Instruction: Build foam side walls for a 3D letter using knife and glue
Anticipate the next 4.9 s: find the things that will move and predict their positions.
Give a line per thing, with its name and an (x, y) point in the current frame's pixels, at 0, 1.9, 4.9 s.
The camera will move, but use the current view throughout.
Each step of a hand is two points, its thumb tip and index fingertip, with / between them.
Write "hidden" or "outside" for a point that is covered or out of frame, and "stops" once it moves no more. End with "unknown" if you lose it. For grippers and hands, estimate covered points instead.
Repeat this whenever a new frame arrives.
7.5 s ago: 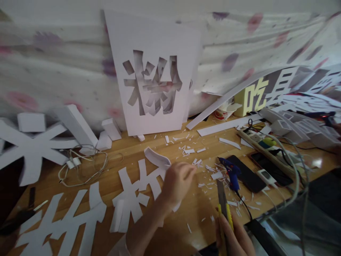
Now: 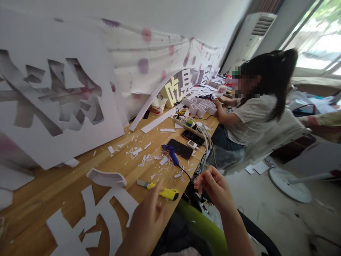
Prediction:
left hand: (164, 207)/(165, 183) outside unknown

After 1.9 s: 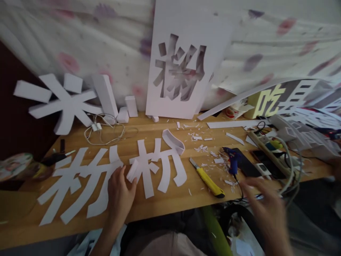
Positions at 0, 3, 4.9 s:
long white foam strip: (250, 90) hidden (219, 103)

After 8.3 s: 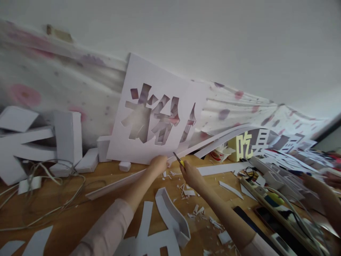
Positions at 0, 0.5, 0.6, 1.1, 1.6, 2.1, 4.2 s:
yellow utility knife: (181, 163) (179, 165) (179, 165) (179, 164) (177, 164) (178, 166) (204, 228)
long white foam strip: (184, 152) (186, 152) (186, 153) (188, 152) (188, 151) (222, 143) (229, 149)
shorter white foam strip: hidden hidden hidden hidden hidden (147, 145) outside
left hand: (169, 165)/(166, 163) (172, 166)/(169, 164) (172, 166)/(169, 164) (173, 165)/(169, 164) (172, 164)/(168, 163) (183, 140)/(179, 139) outside
right hand: (179, 167)/(182, 167) (177, 172)/(180, 170) (177, 173)/(179, 170) (176, 171)/(178, 169) (174, 171)/(177, 168) (174, 175)/(176, 172) unknown

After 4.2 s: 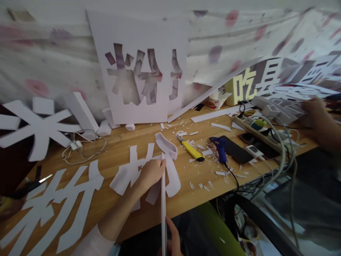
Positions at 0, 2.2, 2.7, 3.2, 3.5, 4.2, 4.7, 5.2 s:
shorter white foam strip: (164, 203) (131, 146) (145, 134) (143, 141) (143, 144) (143, 150) (143, 148) (145, 146)
left hand: (164, 159)/(163, 172) (123, 127)/(118, 128) (140, 122)/(135, 122) (142, 131)/(138, 131) (138, 134)/(134, 135) (138, 149)/(142, 143) (144, 154)/(151, 154) (146, 151)/(151, 153)

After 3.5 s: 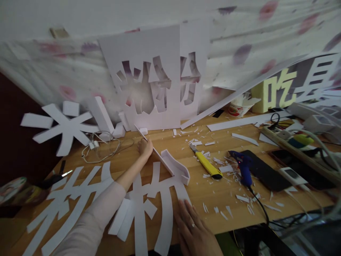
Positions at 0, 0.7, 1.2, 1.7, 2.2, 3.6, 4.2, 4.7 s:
shorter white foam strip: (155, 151) (154, 159) (154, 156) (155, 154) (156, 153) (163, 148) (156, 154) (157, 154)
left hand: (150, 140)/(146, 141) (148, 157)/(153, 151) (154, 163)/(162, 164) (156, 160)/(162, 162) (157, 159)/(161, 161) (174, 170)/(169, 164) (169, 175)/(163, 170) (171, 178)/(163, 170)

